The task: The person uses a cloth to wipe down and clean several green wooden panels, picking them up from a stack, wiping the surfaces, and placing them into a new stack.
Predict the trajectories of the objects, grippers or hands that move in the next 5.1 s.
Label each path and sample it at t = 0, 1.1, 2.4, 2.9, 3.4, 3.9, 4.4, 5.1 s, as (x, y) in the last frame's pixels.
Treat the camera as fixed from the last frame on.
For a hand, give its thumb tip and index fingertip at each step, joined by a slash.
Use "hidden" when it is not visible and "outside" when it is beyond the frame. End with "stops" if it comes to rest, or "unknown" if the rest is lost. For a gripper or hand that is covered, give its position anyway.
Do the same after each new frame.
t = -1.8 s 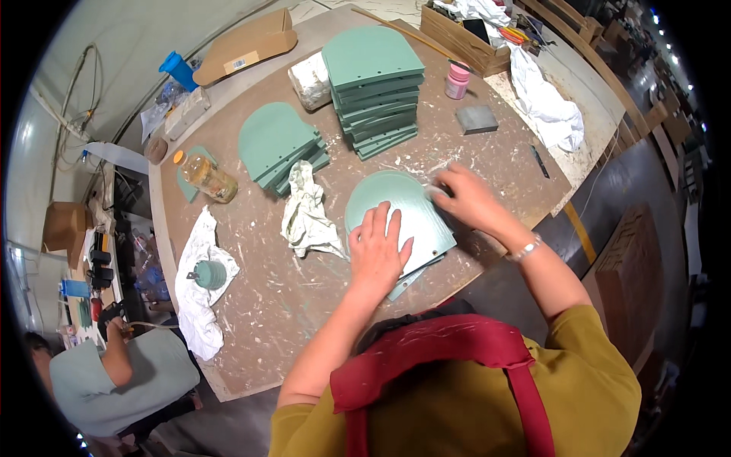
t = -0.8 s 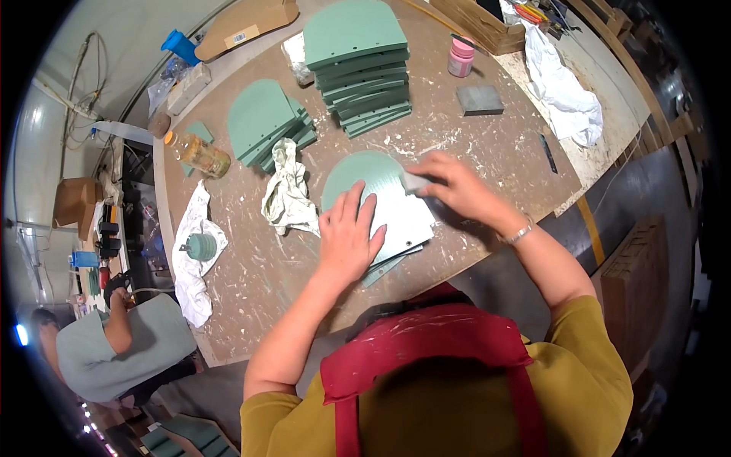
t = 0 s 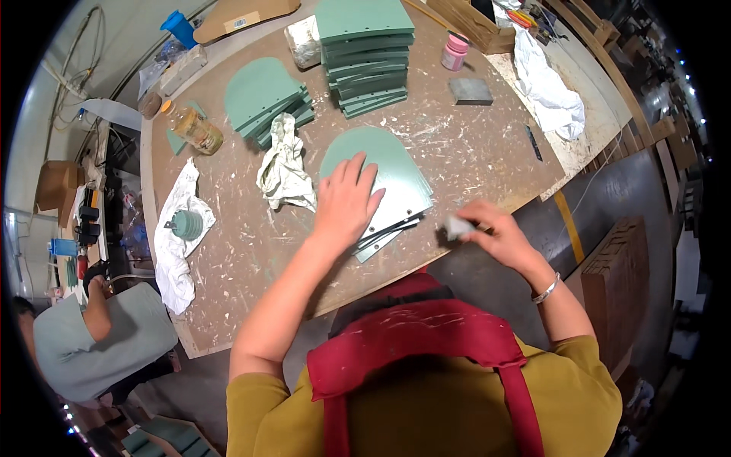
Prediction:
crumpled white wiping rag: (283, 168) (283, 168) (267, 175) (391, 163) (301, 224) (315, 253) stops
small gray-green sanding pad: (458, 227) (399, 227) (467, 171) (389, 236) (378, 223) (282, 231) (213, 207) (188, 203)
left hand: (378, 192)/(370, 164) (382, 172)/(378, 139) (279, 187)/(261, 171) (391, 153)/(384, 131) (300, 217)/(289, 217) (164, 248)/(166, 254) (179, 224)/(177, 226) (160, 219)/(162, 219)
right hand: (463, 243)/(450, 222) (401, 244)/(403, 217) (474, 171)/(466, 158) (398, 247)/(377, 230) (385, 230)/(370, 216) (284, 214)/(279, 224) (212, 192)/(213, 201) (196, 206)/(182, 197)

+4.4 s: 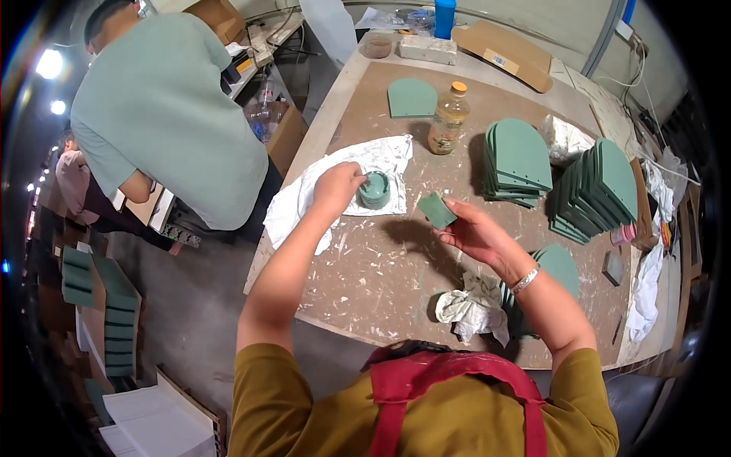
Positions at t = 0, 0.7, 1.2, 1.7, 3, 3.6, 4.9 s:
small gray-green sanding pad: (435, 210) (410, 182) (376, 180) (387, 175) (394, 186) (383, 186) (525, 318)
left hand: (364, 181)/(357, 180) (351, 159)/(349, 160) (350, 155)/(349, 161) (350, 157)/(346, 163) (362, 178)/(358, 176) (357, 173)/(352, 171) (567, 338)/(570, 306)
right hand: (450, 200)/(435, 203) (417, 192)/(409, 171) (386, 185)/(374, 174) (394, 183)/(383, 172) (393, 175)/(393, 185) (388, 183)/(388, 178) (534, 320)/(527, 315)

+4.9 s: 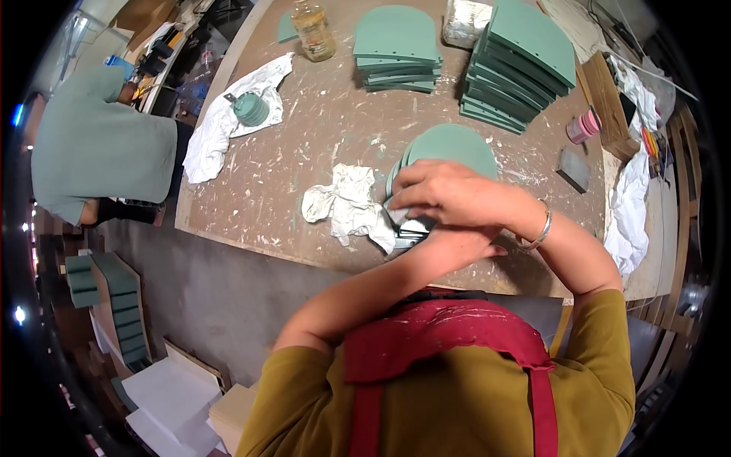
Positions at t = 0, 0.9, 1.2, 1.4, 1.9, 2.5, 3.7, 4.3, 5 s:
small gray-green sanding pad: (399, 213) (414, 133) (415, 134) (401, 152) (448, 115) (417, 134) (494, 159) (495, 213) (463, 260)
green arched wooden panel: (449, 171) (447, 178) (448, 176) (444, 179) (454, 167) (469, 168) (484, 182) (490, 193) (465, 205)
left hand: (504, 252)/(505, 209) (499, 255)/(505, 212) (498, 257)/(508, 209) (499, 255)/(509, 207) (497, 239)/(503, 197) (451, 228)/(456, 195) (447, 224)/(457, 186) (443, 223)/(457, 184) (437, 191)/(460, 172)
right hand: (413, 216)/(401, 209) (426, 133)/(417, 131) (421, 140)/(416, 139) (415, 158)/(402, 153) (447, 117)/(442, 106) (421, 140)/(428, 134) (496, 170)/(500, 152) (499, 229)/(502, 204) (454, 272)/(475, 249)

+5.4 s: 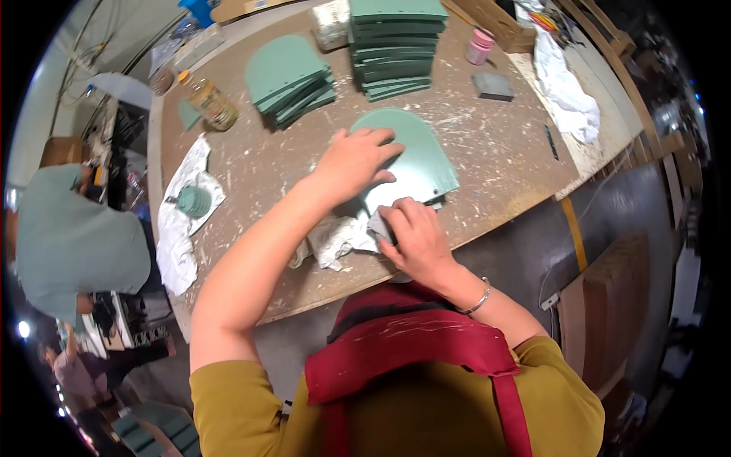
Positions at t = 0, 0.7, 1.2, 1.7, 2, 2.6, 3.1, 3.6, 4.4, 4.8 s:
crumpled white wiping rag: (337, 240) (337, 240) (337, 240) (337, 240) (337, 240) (375, 185) (357, 163) (337, 137) (359, 114) (374, 98)
small gray-green sanding pad: (380, 227) (473, 177) (468, 170) (376, 248) (419, 136) (401, 137) (400, 138) (397, 140) (358, 182) (352, 188)
green arched wooden panel: (405, 163) (408, 164) (405, 164) (395, 166) (379, 164) (379, 164) (379, 164) (379, 164) (396, 150) (404, 153)
left hand: (387, 179)/(400, 148) (381, 182)/(394, 148) (384, 182)/(395, 149) (386, 178)/(398, 148) (333, 225)/(319, 188) (368, 204)/(366, 178) (353, 180)/(350, 160) (331, 148)/(326, 131) (349, 126)/(345, 118) (363, 107)/(359, 97)
right hand: (384, 240)/(383, 212) (473, 192)/(475, 169) (473, 181)/(475, 157) (389, 254)/(380, 230) (426, 134)/(412, 125) (410, 129)/(399, 126) (410, 130)/(399, 125) (407, 135)/(397, 128) (363, 183)/(356, 173) (355, 192)/(352, 181)

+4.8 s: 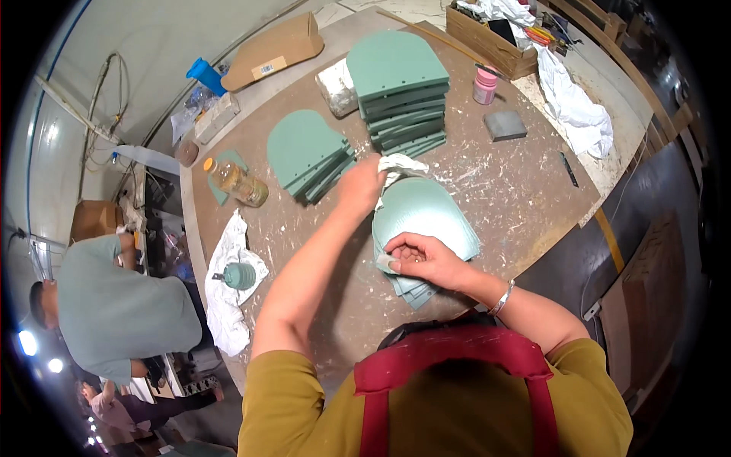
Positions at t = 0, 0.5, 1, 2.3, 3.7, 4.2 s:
crumpled white wiping rag: (395, 168) (393, 162) (411, 182) (372, 167) (427, 269) (465, 269)
small gray-green sanding pad: (387, 263) (386, 262) (382, 271) (386, 267) (369, 212) (370, 212)
left hand: (387, 175)/(381, 165) (374, 168)/(377, 152) (436, 190)/(437, 179) (367, 163)/(362, 166) (438, 287)/(443, 265) (471, 286)/(476, 259)
right hand: (391, 268)/(386, 256) (391, 266)/(384, 253) (387, 277)/(382, 261) (388, 272)/(385, 259) (368, 200)/(361, 205) (368, 201)/(362, 206)

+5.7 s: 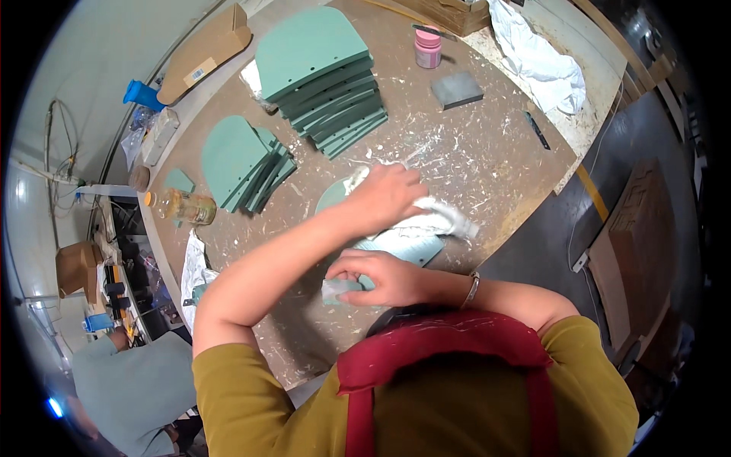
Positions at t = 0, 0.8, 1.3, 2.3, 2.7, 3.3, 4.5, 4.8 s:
crumpled white wiping rag: (417, 209) (426, 236) (393, 209) (325, 188) (372, 235) (299, 279) (302, 190) (291, 259)
small gray-green sanding pad: (339, 290) (336, 294) (336, 292) (366, 234) (350, 160) (353, 164) (371, 263) (447, 193)
left hand: (425, 207)/(417, 195) (428, 243)/(443, 225) (404, 209)/(412, 191) (311, 201)/(301, 182) (369, 253)/(367, 221) (289, 287)/(278, 264) (286, 203)/(278, 183) (286, 269)/(252, 246)
right hand: (345, 301)/(333, 281) (338, 304)/(325, 280) (339, 304)/(329, 281) (371, 233)/(357, 218) (356, 153)/(341, 149) (358, 159)/(348, 155) (377, 266)/(364, 256) (462, 184)/(439, 174)

